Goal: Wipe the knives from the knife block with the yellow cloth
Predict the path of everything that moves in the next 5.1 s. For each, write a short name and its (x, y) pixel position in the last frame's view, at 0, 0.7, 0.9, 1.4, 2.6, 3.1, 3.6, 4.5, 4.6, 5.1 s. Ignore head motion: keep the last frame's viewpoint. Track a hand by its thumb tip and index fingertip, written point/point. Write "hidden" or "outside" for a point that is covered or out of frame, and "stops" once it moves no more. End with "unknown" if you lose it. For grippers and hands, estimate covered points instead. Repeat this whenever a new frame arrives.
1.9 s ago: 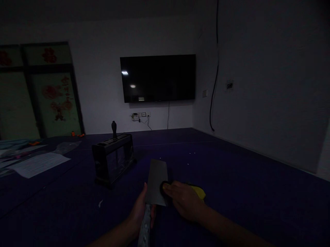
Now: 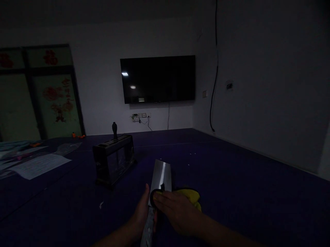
yellow and grey cloth: (187, 198) (194, 194) (194, 194) (184, 198) (186, 198) (193, 194) (194, 192) (187, 195) (188, 194) (196, 193)
right hand: (166, 214)/(153, 201) (175, 196)/(164, 189) (176, 195)/(166, 187) (165, 217)/(149, 204) (166, 212)/(151, 197) (175, 193)/(164, 181) (177, 188)/(167, 179) (166, 199)/(155, 186) (168, 194)/(158, 183) (176, 186)/(168, 174)

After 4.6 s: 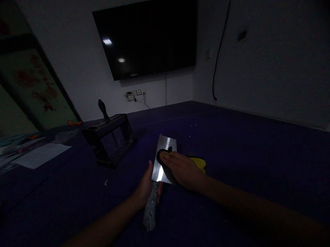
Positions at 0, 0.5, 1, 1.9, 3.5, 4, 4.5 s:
steel cleaver with marbled grey handle: (160, 173) (161, 172) (163, 174) (163, 173) (165, 174) (165, 176) (166, 177)
yellow and grey cloth: (192, 165) (200, 162) (195, 163) (197, 162) (204, 160) (196, 161) hidden
left hand: (151, 162)/(161, 190) (151, 161)/(161, 189) (153, 161)/(163, 189) (154, 162)/(171, 183) (153, 162)/(168, 183) (157, 160)/(174, 181) (158, 161)/(174, 183)
right hand: (171, 167)/(159, 158) (179, 158)/(169, 148) (172, 163)/(163, 153) (175, 161)/(163, 150) (185, 152)/(175, 141) (173, 160)/(161, 151) unknown

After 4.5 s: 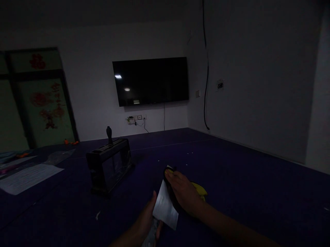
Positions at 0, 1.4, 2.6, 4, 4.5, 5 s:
steel cleaver with marbled grey handle: (162, 209) (163, 190) (100, 134) (114, 126) (118, 128) (116, 128)
left hand: (155, 190)/(170, 216) (155, 195)/(153, 191) (102, 126)/(87, 129) (120, 124)/(113, 117) (127, 125)/(121, 118) (118, 115)/(120, 118)

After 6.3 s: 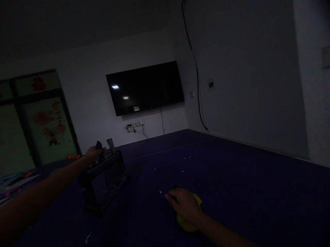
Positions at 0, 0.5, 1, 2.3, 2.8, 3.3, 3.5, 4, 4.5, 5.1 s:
yellow and grey cloth: (188, 215) (188, 215) (189, 215) (170, 229) (169, 228) (168, 226) (166, 224) (170, 229) stops
honing steel with black handle: hidden (96, 125) (147, 196) (156, 193) (162, 196) stops
right hand: (166, 196)/(170, 203) (166, 196)/(169, 203) (166, 192)/(171, 206) (153, 206)/(152, 204) unknown

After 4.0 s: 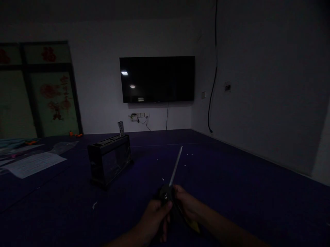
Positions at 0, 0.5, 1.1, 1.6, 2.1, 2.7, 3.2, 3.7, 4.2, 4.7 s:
yellow and grey cloth: (179, 209) (178, 209) (178, 209) (177, 209) (177, 210) (178, 211) (177, 211) (178, 211) (177, 210) (176, 200)
left hand: (169, 200)/(170, 220) (171, 202)/(171, 220) (174, 206)/(172, 218) (170, 199)/(171, 215) (170, 202)/(171, 215) (172, 204)/(171, 219) (170, 201)/(170, 215) (171, 202)/(171, 218) stops
right hand: (168, 198)/(164, 195) (164, 194)/(159, 195) (164, 195)/(163, 199) (163, 195)/(162, 199) (163, 195)/(161, 196) (162, 196)/(160, 193) (163, 197)/(159, 196) (163, 197)/(159, 195) (162, 195)/(158, 193) (168, 184)/(165, 186)

